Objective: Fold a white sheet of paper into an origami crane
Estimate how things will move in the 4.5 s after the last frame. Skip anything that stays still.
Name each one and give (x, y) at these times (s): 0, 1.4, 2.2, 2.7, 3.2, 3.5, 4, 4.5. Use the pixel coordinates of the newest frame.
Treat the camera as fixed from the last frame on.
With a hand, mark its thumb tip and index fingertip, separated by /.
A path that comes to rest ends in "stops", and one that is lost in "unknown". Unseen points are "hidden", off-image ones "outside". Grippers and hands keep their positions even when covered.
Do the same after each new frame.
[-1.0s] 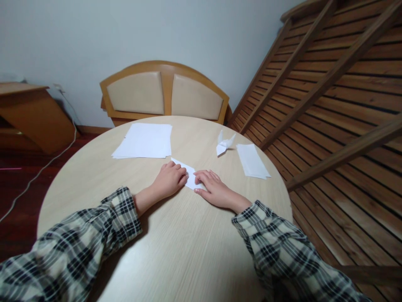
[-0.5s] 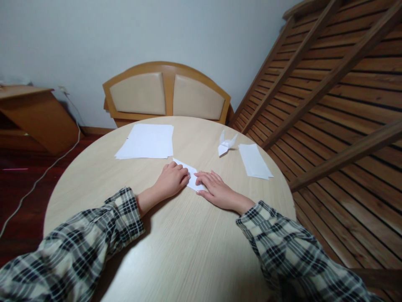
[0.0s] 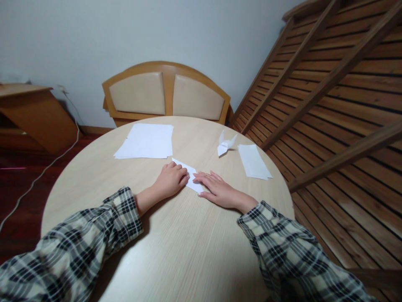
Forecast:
left hand: (189, 176)/(183, 180) (187, 174)/(185, 171) (183, 176)/(175, 180) (182, 176)/(175, 180) (182, 177)/(176, 179) (179, 174)/(173, 178) (180, 173)/(177, 178) (185, 179)/(175, 179)
right hand: (199, 195)/(191, 183) (197, 191)/(186, 189) stops

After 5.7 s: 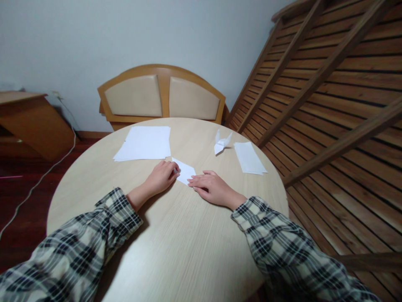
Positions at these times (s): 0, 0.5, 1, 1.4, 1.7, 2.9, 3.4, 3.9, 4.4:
left hand: (178, 174)/(177, 173) (184, 180)/(178, 175) (186, 180)/(179, 177) (187, 181)/(180, 177) (187, 182)/(180, 177) (178, 174)/(177, 174) (187, 180)/(186, 179) (191, 189)/(186, 179) (191, 188)/(188, 179)
right hand: (195, 188)/(186, 189) (194, 187)/(186, 188) (195, 188)/(186, 187) (196, 187)/(187, 187) (198, 187)/(187, 187) (201, 191)/(188, 192) stops

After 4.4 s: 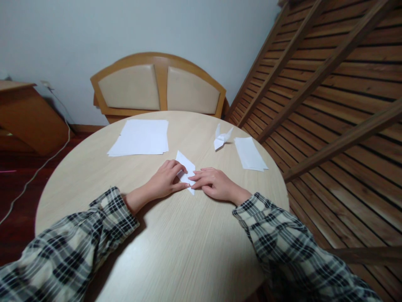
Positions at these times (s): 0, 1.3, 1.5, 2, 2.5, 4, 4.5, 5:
left hand: (189, 185)/(186, 175) (191, 185)/(187, 185) (190, 185)/(187, 185) (190, 186)/(187, 184) (188, 185)/(187, 184) (189, 184)/(184, 169) (178, 173)/(179, 175) (185, 179)/(187, 176)
right hand: (201, 185)/(189, 190) (196, 190)/(197, 191) (196, 188)/(196, 191) (195, 188)/(198, 191) (192, 187)/(194, 189) (191, 188)/(189, 185) (194, 186)/(188, 183) (195, 186)/(187, 184)

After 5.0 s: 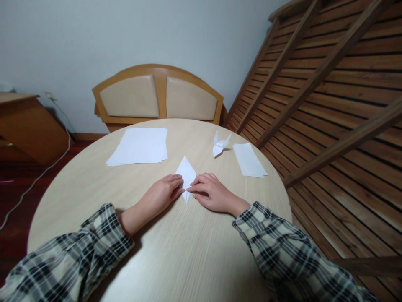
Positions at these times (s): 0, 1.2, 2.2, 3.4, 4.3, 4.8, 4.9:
left hand: (184, 188)/(187, 185) (179, 181)/(182, 172) (185, 192)/(174, 191) (182, 186)/(175, 188) (179, 183)/(179, 179) stops

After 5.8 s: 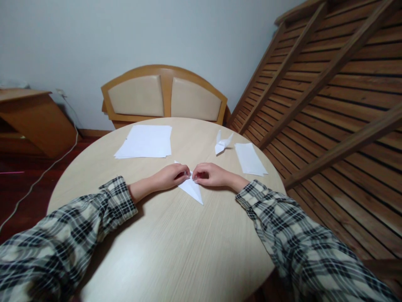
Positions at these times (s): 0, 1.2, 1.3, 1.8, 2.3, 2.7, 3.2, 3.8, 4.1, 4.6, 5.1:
left hand: (188, 176)/(188, 177) (186, 178)/(186, 170) (183, 175)/(186, 171) (177, 170)/(184, 173) (175, 179)/(178, 178) (172, 187)/(180, 185) (181, 193)/(179, 183) (181, 189)/(179, 185) (181, 186)/(179, 187) (178, 184)/(178, 186) (177, 176)/(179, 178)
right hand: (196, 180)/(193, 181) (191, 180)/(188, 172) (191, 180)/(188, 172) (192, 178)/(189, 174) (196, 176)/(189, 173) (199, 177)/(195, 174) (198, 178)/(201, 181) (199, 182)/(200, 184) (199, 181)/(200, 183) (200, 184)/(194, 178) (206, 181)/(194, 174)

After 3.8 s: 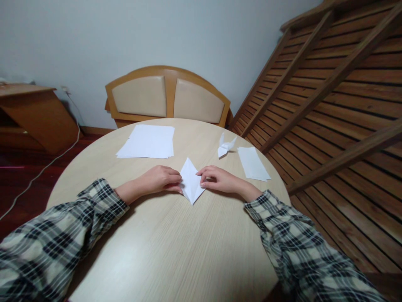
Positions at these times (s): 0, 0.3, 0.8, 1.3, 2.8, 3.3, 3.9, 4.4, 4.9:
left hand: (182, 192)/(180, 187) (182, 189)/(180, 190) (179, 188)/(179, 189) (178, 179)/(180, 180) (176, 198)/(189, 187) (179, 206)/(188, 191) (177, 209)/(189, 196) (178, 214)/(191, 198) (179, 219)/(193, 201)
right hand: (201, 185)/(202, 187) (201, 184)/(201, 186) (201, 188)/(195, 181) (208, 184)/(195, 177) (203, 187)/(193, 183) (204, 189)/(194, 185) (205, 198)/(192, 190) (202, 204)/(189, 194) (203, 207)/(191, 199)

